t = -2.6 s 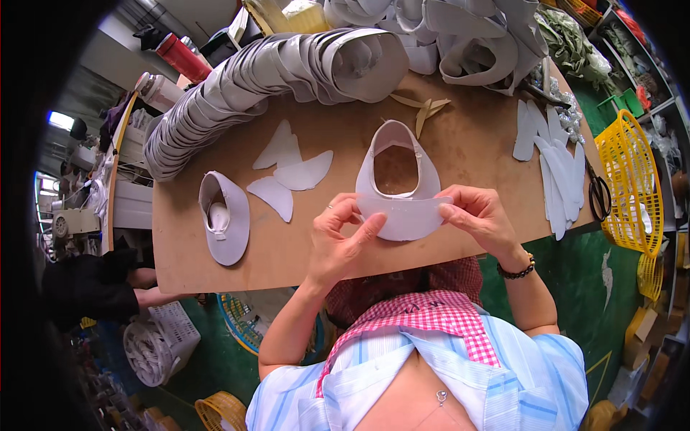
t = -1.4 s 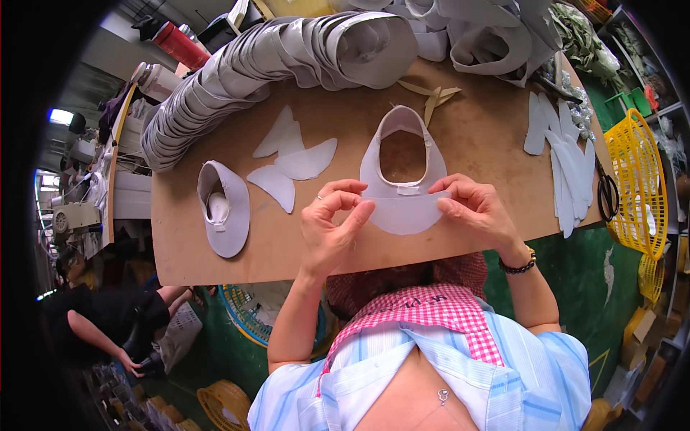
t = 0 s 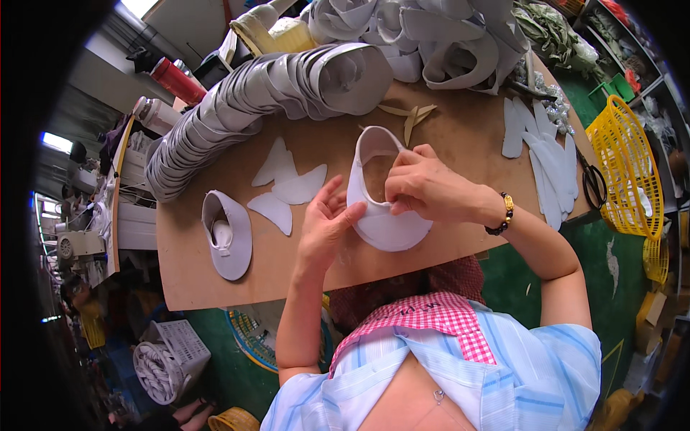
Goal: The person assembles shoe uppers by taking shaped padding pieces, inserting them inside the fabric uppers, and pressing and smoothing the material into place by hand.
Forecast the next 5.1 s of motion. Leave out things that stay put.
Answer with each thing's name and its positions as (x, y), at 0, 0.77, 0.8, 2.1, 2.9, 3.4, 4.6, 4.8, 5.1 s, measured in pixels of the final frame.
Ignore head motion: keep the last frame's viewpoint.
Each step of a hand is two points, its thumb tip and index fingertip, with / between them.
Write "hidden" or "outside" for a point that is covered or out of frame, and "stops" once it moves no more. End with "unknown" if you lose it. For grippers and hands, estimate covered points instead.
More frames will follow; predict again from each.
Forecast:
white fabric shoe upper with beaded bow: (386, 192) (393, 183) (396, 183) (391, 194) (386, 182) (382, 178) (387, 153) stops
white crescent toe padding: (392, 232) (426, 191) (430, 193) (404, 169) (413, 165) (407, 160) hidden hidden hidden
long white heel padding strip: (553, 167) (553, 167) (553, 167) (553, 167) (553, 167) (543, 163) (406, 139) stops
left hand: (363, 205)/(349, 178) (358, 186)/(358, 171) (358, 185)/(361, 170) (361, 224)/(362, 220) (350, 210)/(356, 178) (349, 197)/(353, 169) (409, 184)/(420, 148) (402, 185)/(421, 150) (382, 177)/(415, 138)
right hand: (398, 216)/(397, 203) (448, 154)/(441, 141) (443, 164)/(436, 153) (385, 226)/(389, 234) (554, 159)/(568, 165) (556, 172)/(564, 171) (422, 153)/(436, 122) stops

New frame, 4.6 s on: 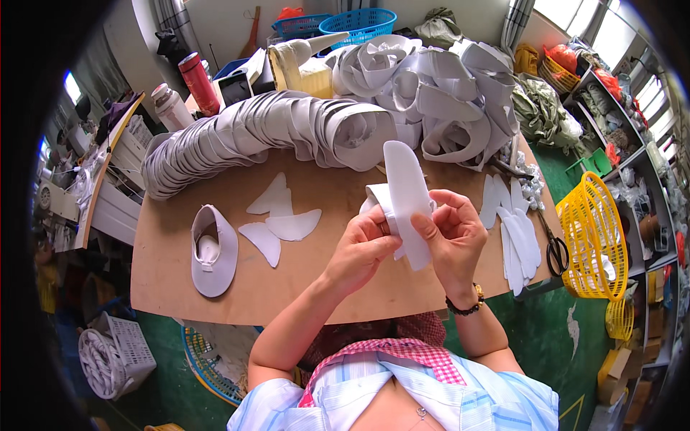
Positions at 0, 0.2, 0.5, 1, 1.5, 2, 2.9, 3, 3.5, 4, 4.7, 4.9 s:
white fabric shoe upper with beaded bow: (384, 210) (383, 210) (385, 208) (383, 222) (371, 256) (374, 272) (397, 317) (401, 316) (400, 305) (381, 240) (385, 246) (381, 245)
long white heel padding strip: (408, 203) (409, 203) (410, 199) (408, 206) (402, 265) (404, 289) (404, 334) (404, 328) (403, 316) (411, 269) (394, 266) (397, 269)
left hand: (399, 240)/(413, 211) (393, 240)/(412, 212) (379, 230)/(409, 201) (404, 249)/(405, 218) (382, 305)/(390, 287) (378, 328)/(392, 307) (376, 345)/(381, 332) (379, 341)/(381, 329) (395, 321)/(387, 324) (370, 280)/(385, 266) (369, 248)/(384, 249) (369, 245)/(392, 255)
right hand: (416, 216)/(431, 192) (416, 215)/(430, 192) (412, 215)/(430, 194) (421, 223)/(447, 172) (405, 249)/(411, 241) (408, 281)/(419, 264) (422, 344)/(411, 327) (412, 345)/(404, 330) (410, 320)/(412, 315) (404, 230)/(414, 203) (412, 248)/(397, 246) (419, 217)/(400, 187)

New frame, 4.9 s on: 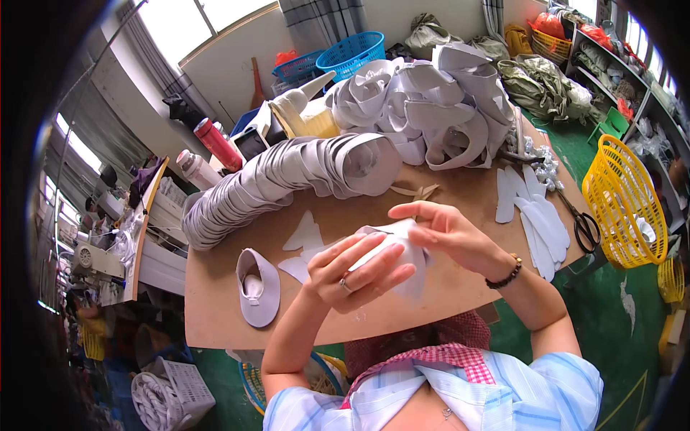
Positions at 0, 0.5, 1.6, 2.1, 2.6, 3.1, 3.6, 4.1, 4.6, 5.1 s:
white fabric shoe upper with beaded bow: (395, 253) (382, 242) (384, 232) (380, 281) (373, 294) (381, 266) (397, 264) (409, 265) (409, 271) (409, 273)
white crescent toe padding: hidden hidden (374, 201) (374, 263) (366, 296) (370, 243) (391, 243) (407, 249) (405, 257) (406, 258)
long white heel padding strip: (403, 269) (383, 255) hidden hidden hidden hidden hidden hidden hidden hidden
small beige padding piece: (404, 191) (404, 191) (404, 191) (404, 191) (404, 191) (404, 191) (408, 190) (408, 293) hidden hidden
left hand: (385, 255)/(402, 259) (370, 255)/(370, 247) (408, 289)/(410, 275) (385, 317)/(387, 298) (378, 332)/(383, 313) (382, 318)/(386, 302) (391, 316)/(396, 299) (399, 314)/(397, 301) (400, 313)/(398, 296) (401, 312)/(401, 293)
right hand: (422, 222)/(405, 200) (400, 269)/(390, 215) (428, 234)/(419, 235) (429, 310)/(419, 299) (415, 315)/(411, 311) (434, 201)/(425, 194) (418, 196)/(420, 188) (427, 286)/(422, 282) (428, 293)/(424, 284) (424, 288)/(424, 288)

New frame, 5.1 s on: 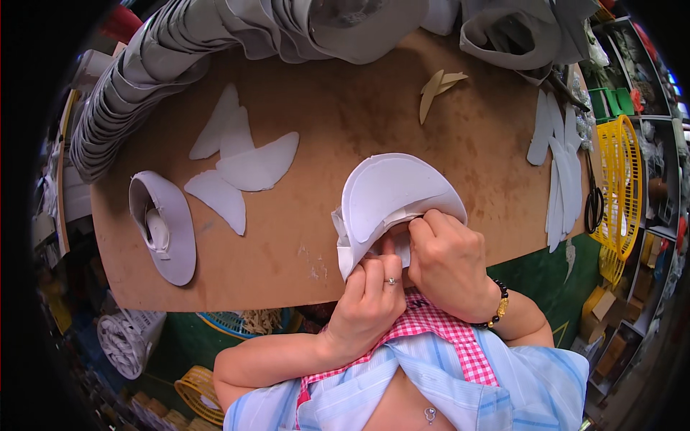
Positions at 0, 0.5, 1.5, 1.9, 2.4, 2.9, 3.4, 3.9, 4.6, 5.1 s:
white fabric shoe upper with beaded bow: (397, 210) (397, 209) (398, 208) (380, 208) (373, 214) (382, 204) (391, 201) (379, 197) (319, 177) (329, 198)
white crescent toe padding: (395, 183) (396, 183) (398, 185) (371, 184) (365, 194) (377, 184) (384, 184) (362, 168) hidden hidden
left hand: (379, 271)/(381, 242) (383, 269)/(383, 243) (387, 269)/(373, 269) (376, 269)/(365, 256) (371, 276)/(371, 257) (379, 271)/(370, 254) (384, 271)/(374, 261) (377, 257)/(377, 232) (305, 222)/(304, 181) (322, 248)/(327, 197)
right hand: (418, 239)/(420, 241) (416, 238)/(419, 238) (429, 267)/(419, 232) (417, 268)/(402, 230) (411, 264)/(398, 236) (395, 253)/(384, 230) (401, 253)/(386, 230) (510, 255)/(499, 246) (380, 185)/(383, 162) (361, 240)/(370, 228)

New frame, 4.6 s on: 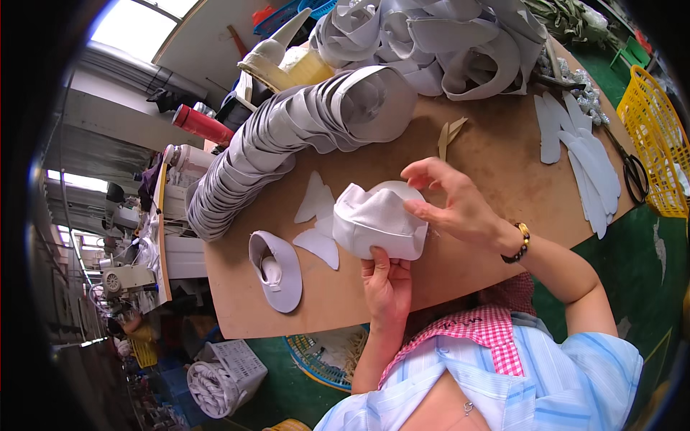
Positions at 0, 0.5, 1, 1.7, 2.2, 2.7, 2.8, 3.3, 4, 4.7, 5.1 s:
white fabric shoe upper with beaded bow: (379, 221) (383, 230) (395, 235) (404, 252) (396, 263) (396, 268) (403, 268) (406, 272) (416, 269) (412, 268) (455, 259)
left hand: (374, 251)/(372, 226) (385, 265)/(388, 234) (384, 291)/(378, 248) (416, 312)/(401, 273) (415, 326)/(399, 282) (410, 328)/(395, 288) (408, 328)/(397, 285) (416, 328)/(406, 284) (417, 329)/(413, 290) (416, 318)/(415, 284) (412, 277)/(390, 258)
right hand: (406, 212)/(408, 199) (406, 251)/(407, 240) (422, 272)/(424, 263) (416, 277)/(417, 269) (408, 282)/(402, 272) (432, 313)/(426, 300) (436, 317)/(430, 306) (439, 323)/(437, 312) (435, 319)/(432, 304) (431, 318)/(431, 306) (446, 236)/(465, 238)

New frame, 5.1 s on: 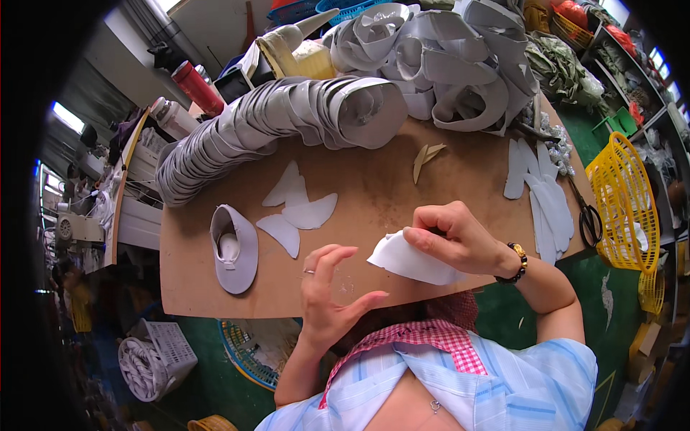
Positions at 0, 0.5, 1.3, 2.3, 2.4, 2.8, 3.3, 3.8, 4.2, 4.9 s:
white fabric shoe upper with beaded bow: (415, 259) (394, 241) (391, 237) (400, 229) (406, 230) (385, 230) (385, 229) (387, 237) (397, 246) (390, 228)
white crescent toe padding: hidden (400, 270) (400, 265) (398, 261) (398, 260) (397, 258) (409, 251) (403, 263) (400, 270) (374, 258)
left hand: (371, 271)/(353, 251) (369, 238)/(368, 237) (363, 233)/(372, 227) (373, 233)/(381, 217) (371, 235)/(381, 218) (361, 233)/(349, 215) (388, 243)/(403, 226) (386, 256)/(386, 238) (383, 225)/(390, 212) (372, 215)/(373, 210)
right hand: (411, 235)/(426, 242) (416, 222)/(416, 200) (402, 245)/(403, 232) (406, 242)/(408, 239) (405, 256)/(405, 251) (420, 226)/(422, 214) (415, 201)/(414, 191) (387, 215)/(410, 224) (405, 232)/(410, 230) (422, 235)/(429, 230)

